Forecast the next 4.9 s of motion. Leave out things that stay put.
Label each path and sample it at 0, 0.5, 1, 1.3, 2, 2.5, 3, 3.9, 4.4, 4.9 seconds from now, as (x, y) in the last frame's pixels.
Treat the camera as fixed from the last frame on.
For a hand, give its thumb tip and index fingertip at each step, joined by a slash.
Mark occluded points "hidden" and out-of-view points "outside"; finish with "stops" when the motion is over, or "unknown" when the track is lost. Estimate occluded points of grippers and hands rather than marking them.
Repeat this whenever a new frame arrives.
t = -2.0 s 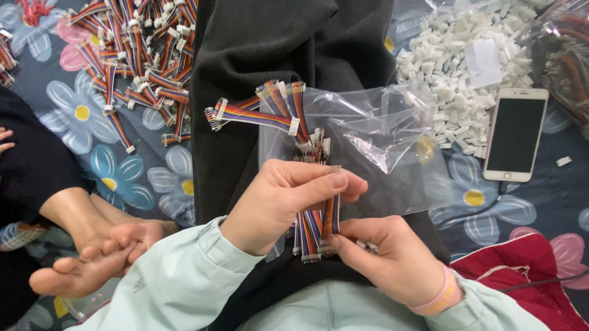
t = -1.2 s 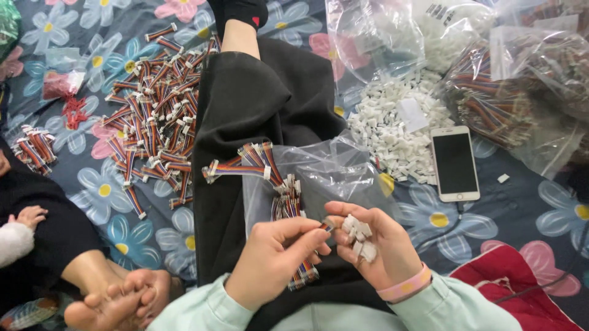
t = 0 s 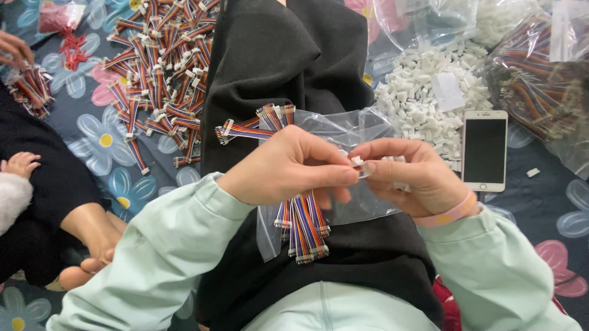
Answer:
rainbow ribbon cable: (327, 177) (322, 184) (326, 185) (326, 187) (328, 186) (327, 184) (328, 183) (294, 138) stops
rainbow ribbon cable: hidden hidden hidden hidden hidden hidden hidden (346, 182) (341, 173) (334, 222)
handful of white plastic connectors: (396, 172) (393, 180) (388, 179) (381, 185) (382, 183) (378, 187) (375, 189) (389, 227) (376, 214) (395, 195)
left hand: (349, 179)/(357, 183) (336, 187)/(339, 192) (331, 192)/(332, 201) (330, 189)/(329, 199) (329, 182)/(331, 200) (331, 184)/(328, 202) (329, 184)/(325, 204) (343, 191)/(363, 187) (351, 183)/(364, 185) (352, 205)/(360, 218)
right hand: (368, 169)/(359, 155) (365, 182)/(359, 167) (356, 186)/(353, 173) (346, 190)/(347, 177) (349, 190)/(350, 178) (340, 185)/(343, 173) (339, 184)/(343, 173) (362, 201)/(355, 216) (349, 210)/(338, 214) (353, 191)/(344, 182)

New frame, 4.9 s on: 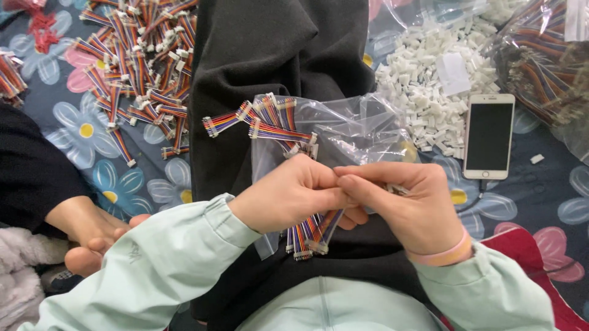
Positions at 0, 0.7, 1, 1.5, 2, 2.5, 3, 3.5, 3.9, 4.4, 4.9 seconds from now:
rainbow ribbon cable: (329, 219) (327, 192) (320, 185) (316, 201) (318, 208) (312, 208) (312, 206) (314, 202) (318, 199) stops
handful of white plastic connectors: (396, 190) (393, 186) (371, 194) (378, 191) (382, 199) (381, 195) (385, 199) (379, 192) (385, 193) (381, 196) (374, 199)
left hand: (349, 202)/(357, 214) (344, 191)/(351, 196) (335, 182)/(348, 185) (332, 199)/(339, 207) (331, 213)/(336, 223) (327, 207)/(324, 220) (327, 207)/(322, 218) (328, 204)/(323, 217) (331, 205)/(334, 212) (329, 195)/(326, 209) (323, 195)/(315, 206)
right hand: (350, 186)/(341, 175) (363, 168)/(352, 171) (369, 173)/(346, 154) (358, 192)/(352, 176) (356, 204)/(339, 191) (357, 203)/(343, 187) (357, 202)/(344, 188) (346, 198)/(341, 187) (353, 198)/(347, 183) (352, 200)/(344, 187) (344, 202)/(340, 185)

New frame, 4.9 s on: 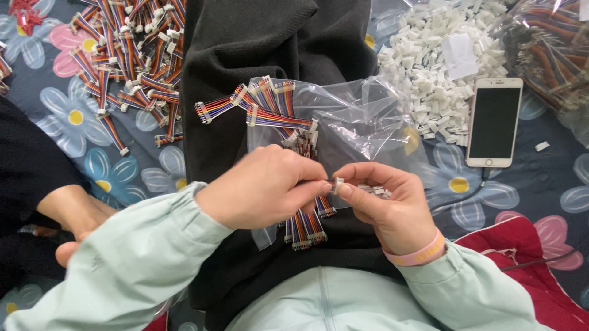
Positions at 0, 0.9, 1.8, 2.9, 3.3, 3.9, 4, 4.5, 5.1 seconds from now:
rainbow ribbon cable: (317, 188) hidden (294, 134) stops
rainbow ribbon cable: hidden (310, 186) (341, 167) (317, 210) (317, 182) (321, 196) (322, 200) (308, 207) (307, 204)
handful of white plastic connectors: (375, 191) hidden (377, 209) (376, 196) (376, 192) (377, 215) (381, 215) (388, 195) (387, 196)
left hand: (322, 188)/(313, 199) (310, 141)/(306, 136) (347, 186)/(360, 178) (344, 193)/(354, 196) (330, 174)/(341, 173) (334, 205)/(346, 205) (336, 209)/(350, 204) (326, 207)/(329, 216) (322, 209)/(323, 218)
right hand: (343, 194)/(339, 177) (325, 212)/(332, 210) (346, 202)/(333, 201) (345, 180)/(336, 177) (370, 172)/(345, 150) (354, 184)/(339, 191) (357, 192)/(338, 191) (361, 193)/(347, 187) (358, 197)/(345, 187)

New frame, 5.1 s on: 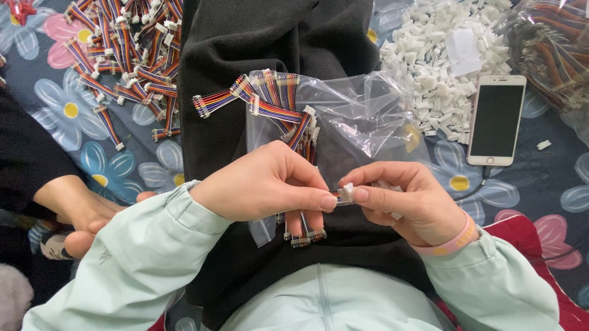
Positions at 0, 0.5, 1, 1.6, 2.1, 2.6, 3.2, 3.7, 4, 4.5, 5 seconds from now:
rainbow ribbon cable: (311, 202) (313, 200) (314, 198) (317, 194) (316, 192) (313, 190) (313, 170) (288, 128) stops
rainbow ribbon cable: hidden hidden hidden hidden hidden hidden hidden hidden (311, 210) (334, 170) (326, 175)
handful of white plastic connectors: (391, 195) (386, 189) (383, 192) (382, 194) (382, 193) (372, 194) hidden hidden hidden (372, 221) (366, 214)
left hand: (326, 207)/(327, 217) (324, 205)/(323, 215) (323, 202)/(321, 215) (322, 199)/(317, 216) (322, 194)/(317, 209) (321, 193)/(313, 211) (315, 164)/(316, 178) (295, 170)/(292, 167) (303, 179)/(294, 177) (342, 188)/(326, 201) (324, 153)/(344, 160)
right hand: (362, 196)/(348, 185) (355, 195)/(344, 187) (350, 199)/(343, 188) (352, 195)/(346, 183) (348, 196)/(342, 182) (343, 194)/(337, 182) (343, 169)/(338, 162) (321, 213)/(333, 220) (328, 231)/(329, 230) (365, 185)/(348, 210) (334, 213)/(321, 217)

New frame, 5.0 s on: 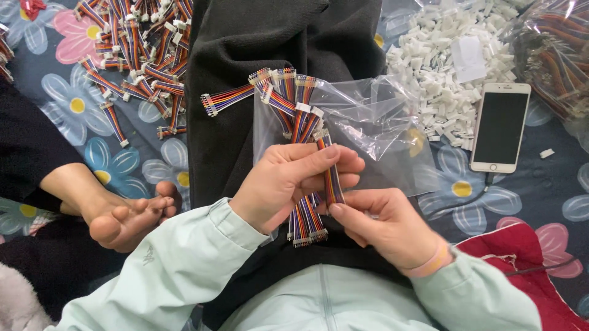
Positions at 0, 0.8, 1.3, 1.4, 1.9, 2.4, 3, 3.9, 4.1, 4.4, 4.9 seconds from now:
rainbow ribbon cable: (330, 175) (329, 216) (325, 186) (322, 186) (322, 200) (320, 210) (312, 203) (314, 199) (313, 199) (316, 198) (319, 194)
handful of white plastic connectors: (370, 215) (374, 200) (376, 191) (373, 187) (383, 188) (379, 211) (381, 210) (383, 209) (383, 201) (383, 189) (380, 193)
left hand: (330, 153)/(349, 160) (349, 205)/(358, 216) (341, 176)/(349, 183) (337, 178)/(347, 185) (334, 201)/(340, 211) (335, 216)/(339, 226) (328, 203)/(322, 217) (328, 204)/(327, 215) (327, 203)/(326, 214) (329, 199)/(323, 214) (323, 199)/(313, 214)
right hand: (338, 213)/(325, 217) (363, 178)/(347, 177) (376, 155)/(350, 143) (375, 175)/(348, 150) (364, 185)/(348, 170) (360, 197)/(348, 195) (361, 199)/(349, 189) (362, 196)/(348, 185) (362, 197)/(352, 186) (357, 196)/(349, 187) (356, 195)/(345, 185)

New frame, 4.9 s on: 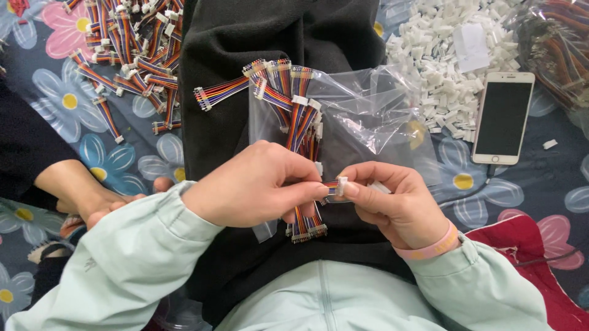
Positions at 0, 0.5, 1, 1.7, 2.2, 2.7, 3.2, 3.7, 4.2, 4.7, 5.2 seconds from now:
rainbow ribbon cable: (316, 190) (315, 187) (312, 188) (294, 138) (306, 135) stops
rainbow ribbon cable: hidden hidden hidden (311, 203) (333, 195) (339, 158) (325, 199) (319, 201) (321, 179) (320, 190) (316, 196)
handful of white plastic connectors: (378, 188) (374, 188) (367, 190) hidden hidden hidden hidden hidden (362, 178) (368, 182) (369, 182)
left hand: (319, 195)/(310, 211) (323, 191)/(318, 207) (318, 185)/(310, 193) (301, 146)/(312, 113) (299, 200)/(291, 214) (342, 177)/(352, 169) (337, 186)/(353, 192) (346, 184)/(354, 194) (333, 173)/(344, 179) (333, 195)/(342, 204) (330, 201)/(335, 211)
right hand: (353, 190)/(343, 181) (344, 189)/(338, 178) (336, 189)/(332, 179) (316, 226)/(330, 224) (357, 218)/(354, 224) (349, 197)/(333, 199) (381, 168)/(359, 169) (362, 164)/(346, 165) (372, 172)/(340, 145) (360, 180)/(344, 166) (354, 188)/(338, 172)

